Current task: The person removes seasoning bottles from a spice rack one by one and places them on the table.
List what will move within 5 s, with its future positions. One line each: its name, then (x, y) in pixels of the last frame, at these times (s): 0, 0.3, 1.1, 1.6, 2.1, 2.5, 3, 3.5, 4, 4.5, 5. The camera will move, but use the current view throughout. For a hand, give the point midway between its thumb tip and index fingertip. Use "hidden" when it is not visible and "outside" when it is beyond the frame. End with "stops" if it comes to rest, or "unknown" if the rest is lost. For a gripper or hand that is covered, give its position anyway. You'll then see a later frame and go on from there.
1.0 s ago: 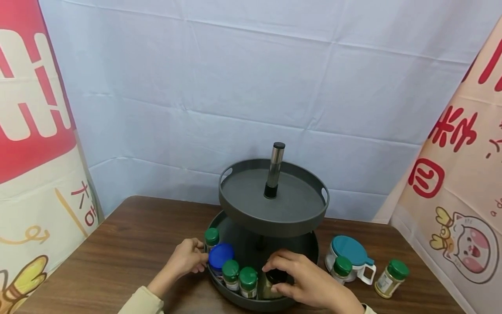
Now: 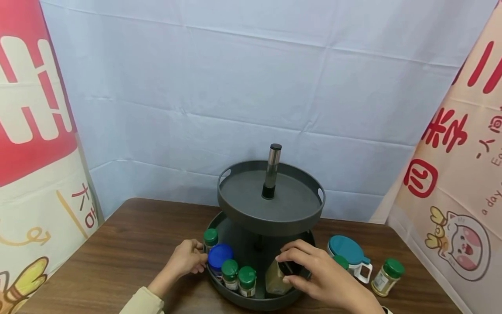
black-lidded spice jar: (280, 277) (286, 278) (309, 285) (327, 290) (338, 294) (343, 298) (353, 299) (363, 299) (372, 295) stops
right hand: (286, 270) (291, 272) (309, 278) (326, 283) (338, 286) (346, 289) (356, 291) (367, 290) (374, 286) stops

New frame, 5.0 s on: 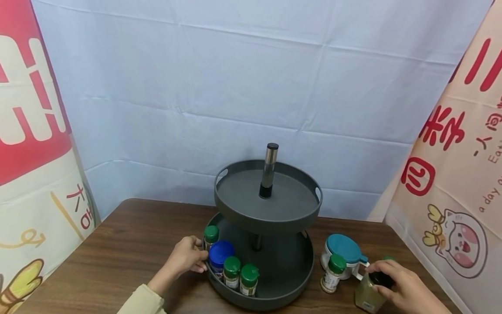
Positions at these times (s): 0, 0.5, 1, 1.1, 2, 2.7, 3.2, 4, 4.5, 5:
left hand: (213, 249) (213, 250) (212, 252) (211, 254) (209, 258) (204, 261) (201, 264) (205, 269) (219, 270) (231, 267)
right hand: (374, 281) (374, 281) (371, 280) (371, 280) (364, 279) (328, 274) (314, 270) (310, 271) stops

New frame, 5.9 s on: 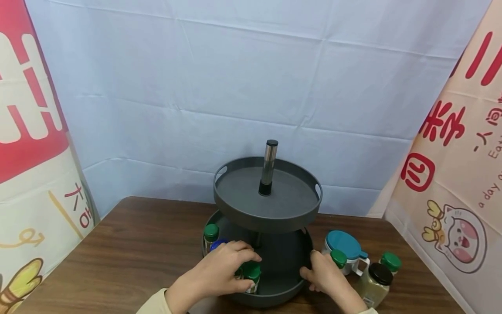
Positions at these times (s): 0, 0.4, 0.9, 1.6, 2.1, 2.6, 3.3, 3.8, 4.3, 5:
green-capped bottle of yellow seasoning: (252, 277) (252, 277) (253, 279) (256, 277) (252, 274) (251, 279) (227, 285) (205, 281) (194, 278) (182, 265)
left hand: (263, 272) (269, 275) (269, 280) (272, 274) (268, 271) (266, 273) (242, 277) (220, 273) (210, 270) (198, 257)

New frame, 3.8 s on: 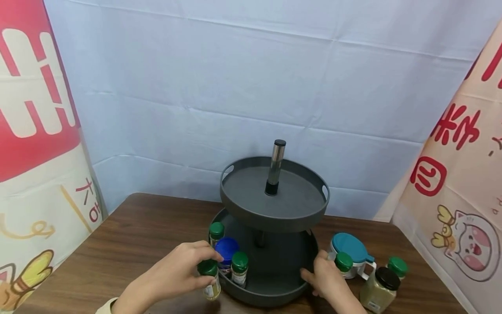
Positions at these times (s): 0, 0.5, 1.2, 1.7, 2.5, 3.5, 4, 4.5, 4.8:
green-capped bottle of yellow seasoning: (210, 279) (200, 275) (189, 261) (185, 253) (186, 247) (195, 247) stops
left hand: (225, 272) (215, 268) (203, 254) (197, 247) (195, 241) (219, 233) (229, 232) stops
right hand: (317, 265) (316, 279) stops

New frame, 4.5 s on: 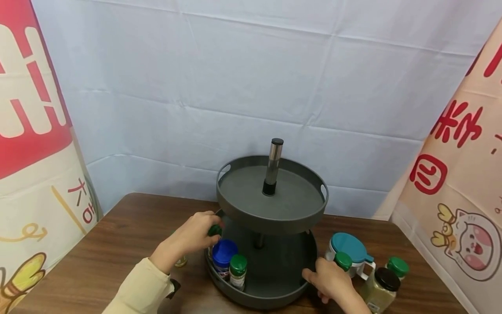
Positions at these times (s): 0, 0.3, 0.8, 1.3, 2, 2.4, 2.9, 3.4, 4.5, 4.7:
green-capped bottle with white label: (214, 235) (214, 235) (215, 236) (215, 234) (211, 234) (211, 237) (198, 247) (178, 260) (156, 255) (158, 256)
left hand: (228, 233) (228, 233) (228, 233) (226, 231) (224, 227) (220, 230) (206, 239) (186, 251) (166, 246) (168, 246)

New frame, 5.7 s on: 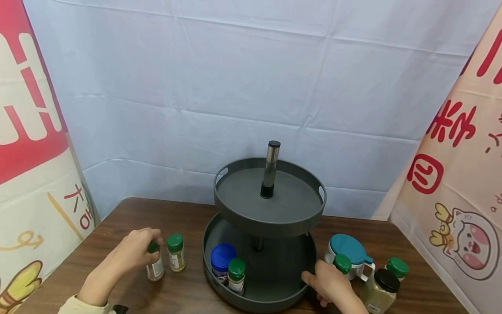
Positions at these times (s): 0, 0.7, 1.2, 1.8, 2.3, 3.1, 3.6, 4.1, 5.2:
blue-lidded seasoning jar: (223, 262) (223, 262) (223, 262) (223, 262) (223, 262) (223, 262) (225, 262) (225, 262) (224, 249)
left hand: (166, 251) (170, 246) (175, 244) (192, 250) (208, 252) (230, 256) (238, 260) (239, 261) (236, 246)

